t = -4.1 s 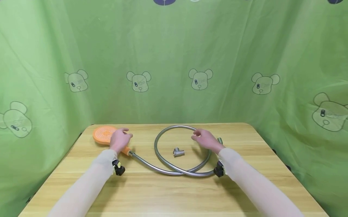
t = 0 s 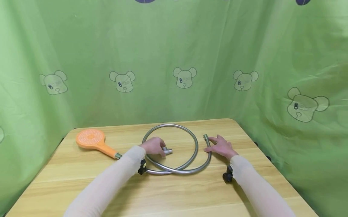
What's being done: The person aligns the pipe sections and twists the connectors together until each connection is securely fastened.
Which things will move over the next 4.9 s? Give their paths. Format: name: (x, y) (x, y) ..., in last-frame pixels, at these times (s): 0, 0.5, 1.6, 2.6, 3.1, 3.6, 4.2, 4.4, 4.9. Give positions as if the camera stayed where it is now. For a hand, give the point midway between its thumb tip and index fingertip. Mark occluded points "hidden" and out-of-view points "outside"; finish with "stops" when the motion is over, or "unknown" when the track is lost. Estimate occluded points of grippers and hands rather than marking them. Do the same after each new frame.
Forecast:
small metal valve connector: (166, 151) (166, 151) (165, 149) (165, 145) (164, 143) (163, 142) (163, 140) stops
left hand: (174, 151) (174, 153) (174, 149) (175, 143) (173, 142) (173, 140) (172, 139) stops
right hand: (215, 143) (215, 143) (215, 143) (215, 140) (215, 138) (215, 134) (213, 130) (211, 130) (204, 129)

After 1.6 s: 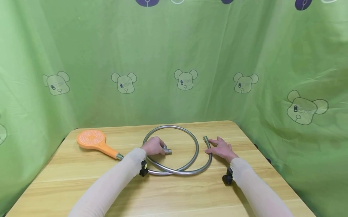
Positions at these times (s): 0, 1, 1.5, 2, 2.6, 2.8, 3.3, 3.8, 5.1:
small metal valve connector: (166, 150) (165, 146) (164, 144) (163, 143) (163, 141) (163, 141) (162, 139) (161, 138) (165, 136)
left hand: (174, 150) (175, 144) (174, 143) (173, 141) (173, 140) (172, 139) (171, 138) (171, 137) (175, 136)
right hand: (215, 145) (216, 142) (215, 140) (215, 136) (214, 132) (212, 131) (204, 131) (198, 132) (188, 136)

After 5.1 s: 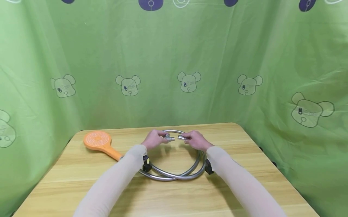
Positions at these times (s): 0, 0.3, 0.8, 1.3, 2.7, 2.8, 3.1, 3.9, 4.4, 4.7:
flexible silver shower hose: (177, 177) (177, 177) (177, 177) (177, 177) (177, 177) (177, 178) (176, 180) (175, 184) stops

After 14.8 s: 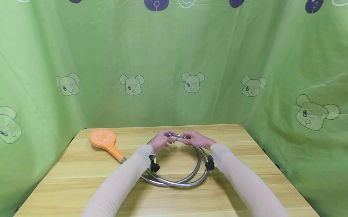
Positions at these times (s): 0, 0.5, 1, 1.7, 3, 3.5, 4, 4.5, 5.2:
small metal valve connector: (172, 137) (172, 136) (173, 137) (173, 136) (184, 130) (191, 128) (197, 129) (201, 132) (203, 137)
left hand: (184, 137) (184, 136) (185, 137) (185, 137) (185, 134) (180, 135) (176, 135) (175, 135) (173, 136)
right hand: (189, 141) (188, 140) (189, 141) (190, 142) (197, 138) (203, 136) (208, 137) (212, 140) (213, 143)

